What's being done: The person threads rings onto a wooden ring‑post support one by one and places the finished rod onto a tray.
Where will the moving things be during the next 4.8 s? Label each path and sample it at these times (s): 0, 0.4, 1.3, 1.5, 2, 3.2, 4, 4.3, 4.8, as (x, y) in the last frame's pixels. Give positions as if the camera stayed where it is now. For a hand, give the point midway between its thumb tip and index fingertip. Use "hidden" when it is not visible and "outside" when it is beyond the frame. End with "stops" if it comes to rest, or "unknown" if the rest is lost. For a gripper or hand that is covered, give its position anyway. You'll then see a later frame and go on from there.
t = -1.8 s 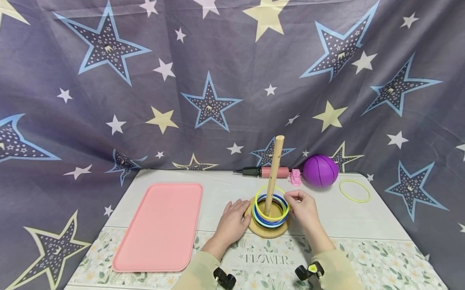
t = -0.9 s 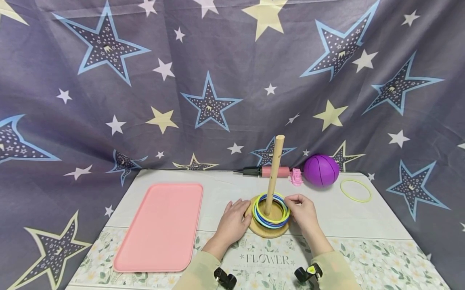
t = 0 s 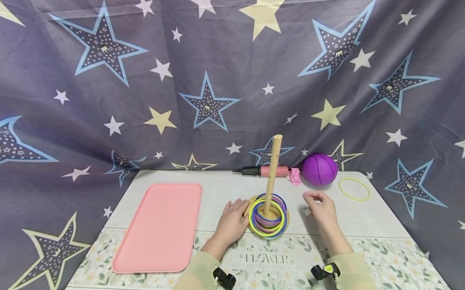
yellow plastic ring: (354, 189) (354, 189) (354, 189) (354, 189) (355, 190) (355, 194) (350, 204) stops
right hand: (300, 195) (324, 196) (361, 197) (363, 197) (361, 198) (357, 201) (360, 208) (363, 206) (361, 204)

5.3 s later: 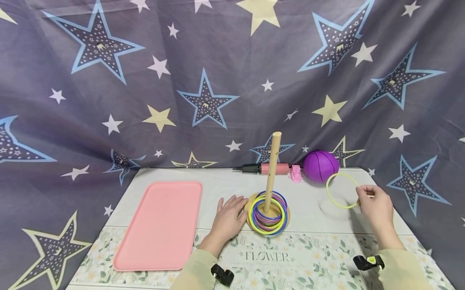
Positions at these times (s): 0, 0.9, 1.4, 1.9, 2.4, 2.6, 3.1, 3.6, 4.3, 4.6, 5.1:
yellow plastic ring: (343, 191) (327, 166) (312, 156) (298, 151) (284, 152) (284, 152) (279, 160) (280, 182) (272, 210) (272, 211) (271, 214)
right hand: (354, 188) (336, 160) (321, 148) (306, 143) (295, 145) (293, 146) (289, 154) (288, 174) (282, 197) (280, 200) (280, 194)

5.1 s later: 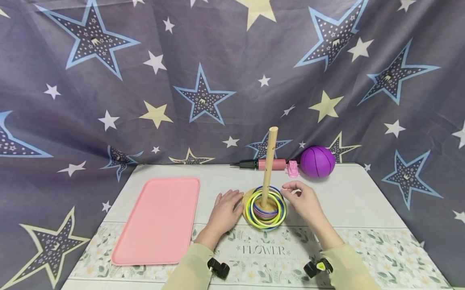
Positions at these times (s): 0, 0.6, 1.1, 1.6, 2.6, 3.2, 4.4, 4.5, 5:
yellow plastic ring: (267, 209) (267, 209) (267, 209) (267, 209) (267, 208) (248, 208) (193, 213) (189, 213) (178, 212)
wooden ring post with stacked rings: (267, 184) (267, 184) (267, 184) (266, 184) (265, 184) (247, 182) (186, 187) (183, 187) (169, 187)
left hand: (238, 198) (226, 193) (200, 192) (168, 196) (132, 209) (128, 214) stops
right hand: (277, 189) (269, 182) (262, 179) (260, 179) (257, 181) (239, 180) (178, 185) (175, 184) (162, 185)

